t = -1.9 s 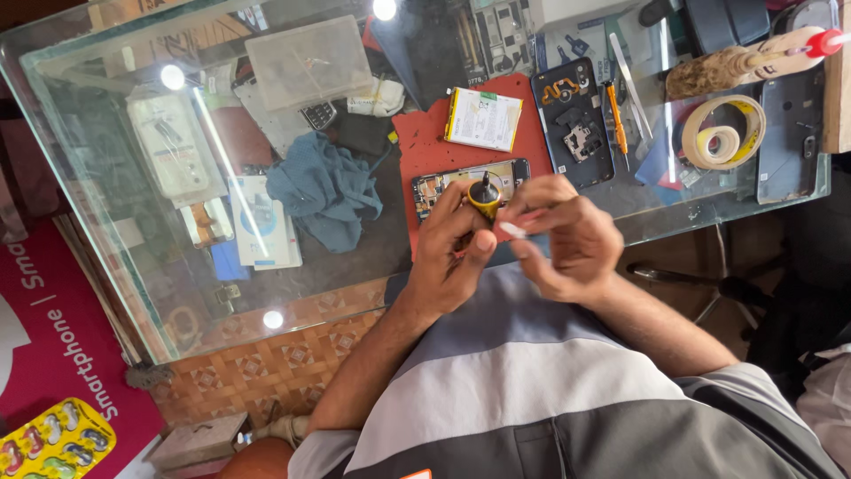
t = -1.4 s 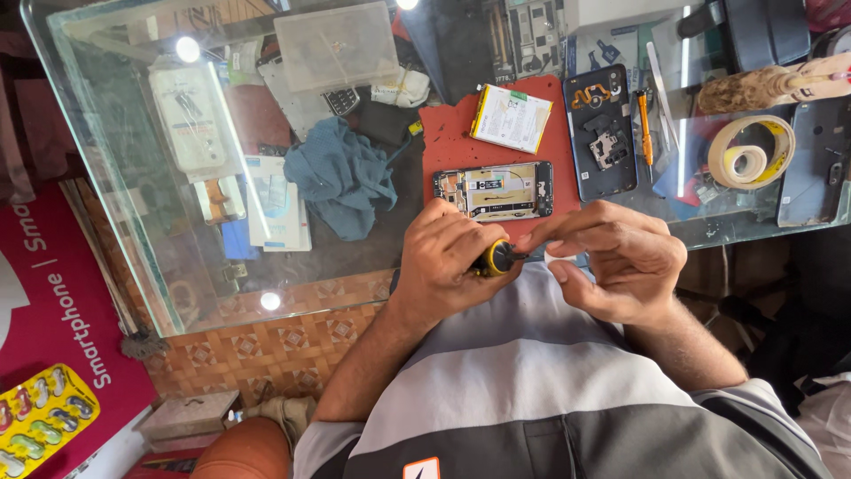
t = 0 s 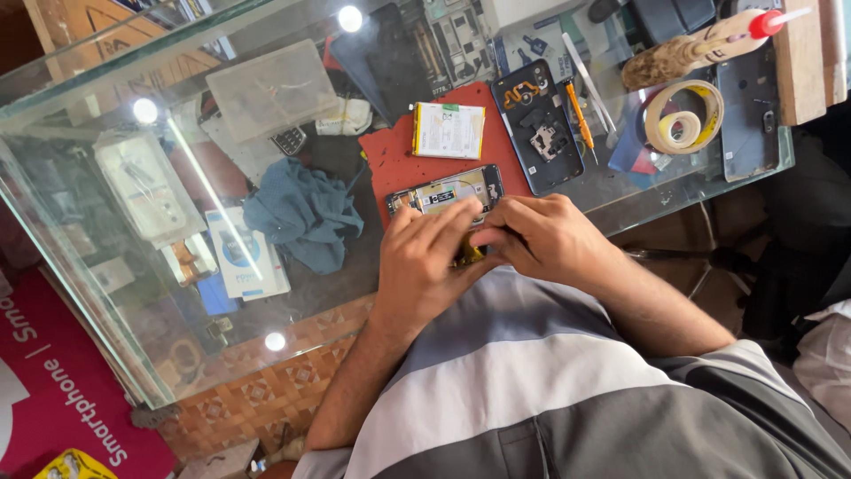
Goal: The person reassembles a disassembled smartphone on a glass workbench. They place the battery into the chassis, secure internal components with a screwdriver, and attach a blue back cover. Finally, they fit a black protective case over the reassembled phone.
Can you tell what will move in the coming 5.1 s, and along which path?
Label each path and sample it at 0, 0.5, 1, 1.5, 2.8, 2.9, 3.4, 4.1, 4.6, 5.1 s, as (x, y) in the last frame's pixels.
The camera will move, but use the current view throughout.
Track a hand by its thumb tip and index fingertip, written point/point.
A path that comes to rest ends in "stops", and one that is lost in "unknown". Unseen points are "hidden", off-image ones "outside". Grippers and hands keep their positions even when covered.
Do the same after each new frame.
white phone battery with yellow edges: (448, 130) (448, 130) (448, 130) (448, 130) (467, 195) (467, 195) (457, 193) (454, 193) stops
left hand: (502, 262)/(473, 202) (479, 252)/(416, 164) (459, 239)/(417, 175) (455, 239)/(412, 179) (446, 232)/(412, 191) (446, 234)/(411, 192) (437, 232)/(416, 210) (438, 231)/(435, 206) (437, 226)/(434, 208) (432, 223)/(429, 203)
right hand: (478, 247)/(491, 230) (804, 9)/outside unknown

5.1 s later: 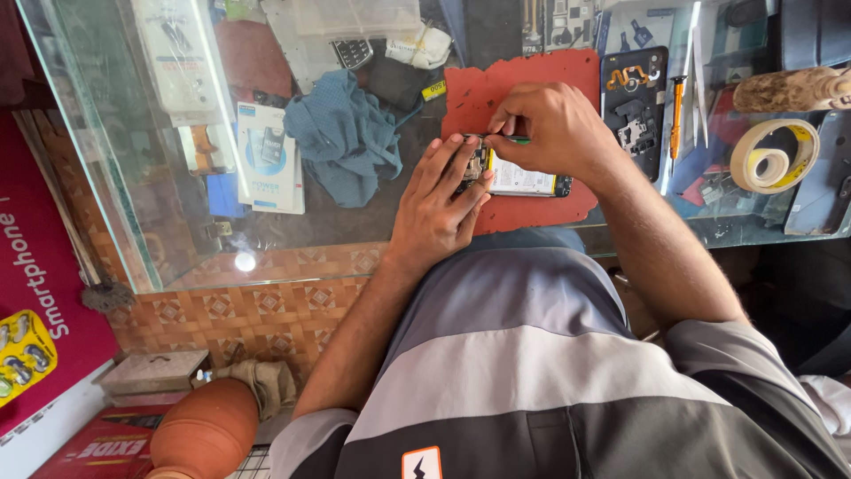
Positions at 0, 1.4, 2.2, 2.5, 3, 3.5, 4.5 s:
white phone battery with yellow edges: (521, 172) (521, 172) (528, 174) (525, 177) (519, 154) hidden hidden
open smartphone chassis: (512, 168) (510, 172) (520, 172) (517, 175) (506, 155) (497, 143) (509, 165)
left hand: (487, 194)/(492, 173) (485, 193)/(489, 174) (494, 210)/(504, 150) (497, 203)/(496, 144) (498, 205)/(409, 91) (487, 137)/(479, 118) (512, 133)/(494, 124)
right hand: (492, 142)/(501, 129) (488, 147)/(501, 133) (541, 169)/(559, 137) (534, 197)/(513, 170) (544, 171)/(525, 144) (517, 177)/(517, 147) (537, 152)/(536, 157)

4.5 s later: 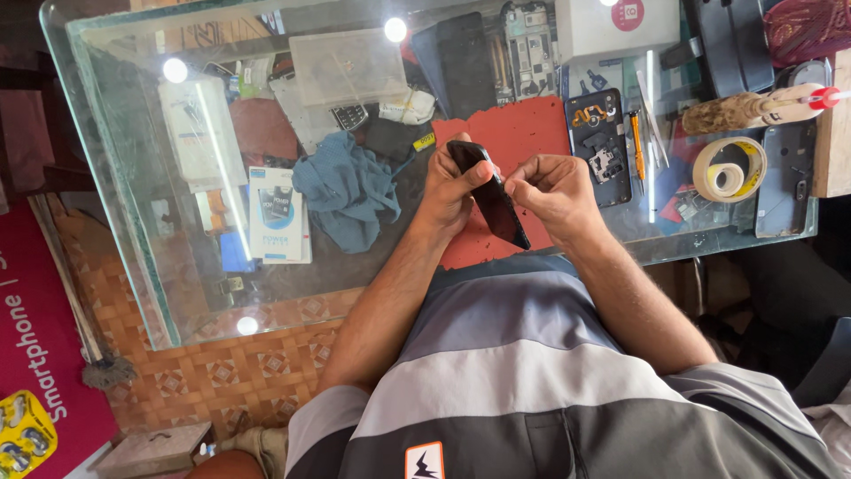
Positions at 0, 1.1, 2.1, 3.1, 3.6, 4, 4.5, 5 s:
left hand: (487, 166)/(472, 161) (487, 172)/(468, 169) (483, 177)/(460, 173) stops
right hand: (512, 183)/(511, 187) (508, 190)/(512, 192) (500, 197)/(507, 198) stops

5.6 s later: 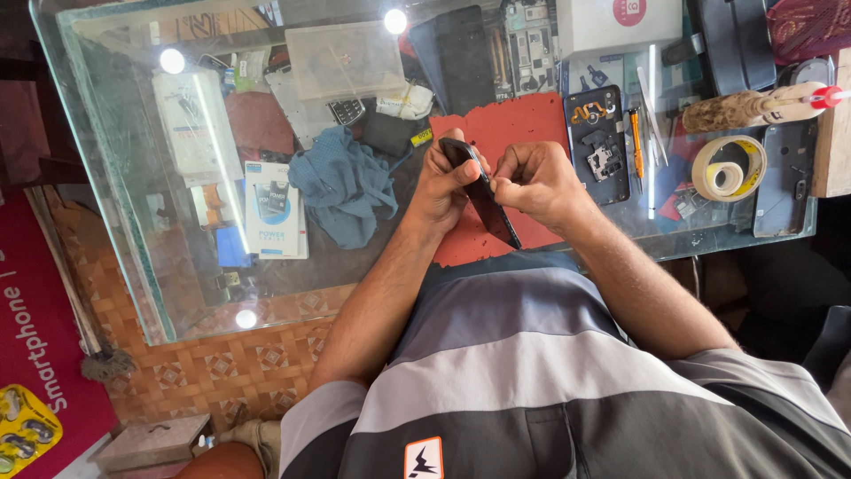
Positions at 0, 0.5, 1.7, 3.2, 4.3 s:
open smartphone chassis: (480, 193) (481, 193) (480, 185) (497, 187) (497, 187)
black and silver motherboard cover: (600, 158) (600, 158) (600, 158) (606, 160) (498, 184)
left hand: (475, 166)/(458, 159) (475, 166)/(459, 160) (459, 169)/(451, 158) (505, 220)/(493, 173) (475, 193)/(472, 185)
right hand: (493, 186)/(504, 188) (494, 185)/(503, 187) (502, 214)/(516, 181) (595, 164)/(618, 127) (528, 170)/(513, 152)

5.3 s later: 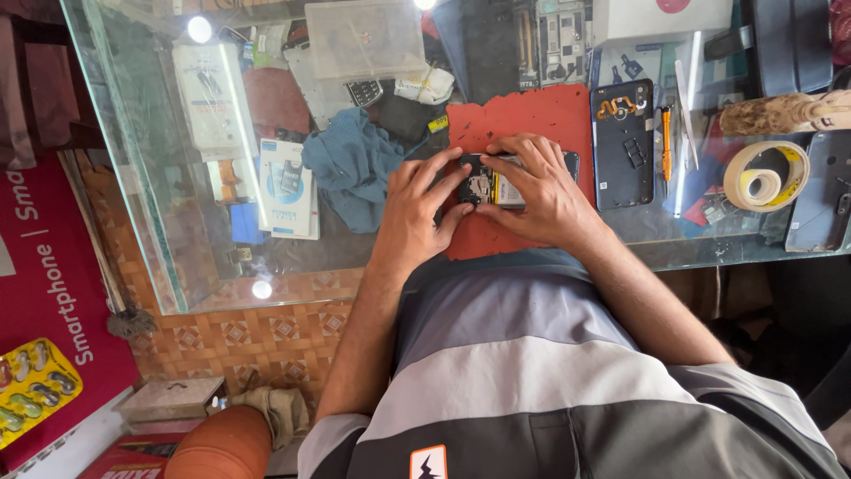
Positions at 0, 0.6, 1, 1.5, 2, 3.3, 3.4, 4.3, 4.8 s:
orange precision screwdriver: (666, 145) (666, 145) (666, 145) (666, 145) (666, 145) (627, 130) (628, 129) (508, 210) (542, 206)
left hand: (469, 210)/(467, 168) (468, 202)/(472, 174) (469, 202)/(471, 174) (478, 208)/(470, 178) (481, 204)/(475, 170) (482, 206)/(477, 172) (478, 204)/(474, 173) (484, 219)/(482, 218) (496, 223)/(487, 217)
right hand: (482, 212)/(483, 158) (476, 159)/(483, 150) (467, 160)/(476, 151) (487, 203)/(477, 153) (653, 133)/(657, 130) (620, 137)/(632, 131) (620, 135)/(632, 130) (514, 225)/(507, 217) (526, 219)/(577, 207)

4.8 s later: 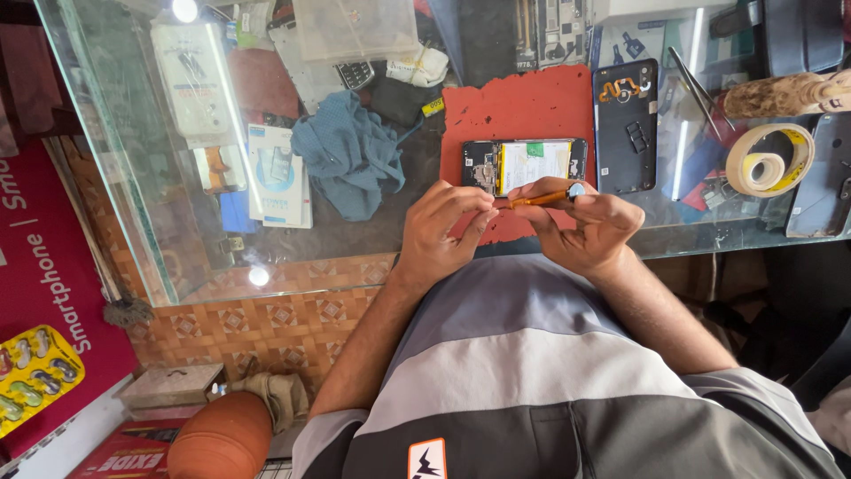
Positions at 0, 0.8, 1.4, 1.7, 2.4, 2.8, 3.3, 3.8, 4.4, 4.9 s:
orange precision screwdriver: (543, 198) (523, 204) (513, 192) (510, 193) (512, 197) (505, 196) (509, 192) (507, 196) (503, 197) (653, 148)
left hand: (494, 212)/(485, 206) (492, 205)/(490, 195) (475, 214)/(486, 198) (473, 213)/(484, 198) (485, 197)/(486, 183) (491, 191)/(485, 181) (492, 190)/(490, 175) (493, 189)/(488, 175) (494, 188)/(491, 170) (489, 185)/(495, 152)
right hand: (525, 208)/(579, 197) (515, 209)/(544, 201) (516, 196)/(534, 193) (512, 198)/(531, 194) (496, 211)/(528, 192) (498, 204)/(522, 188) (497, 204)/(523, 190) (506, 206)/(525, 201) (509, 203)/(523, 198) (638, 158)/(692, 146)

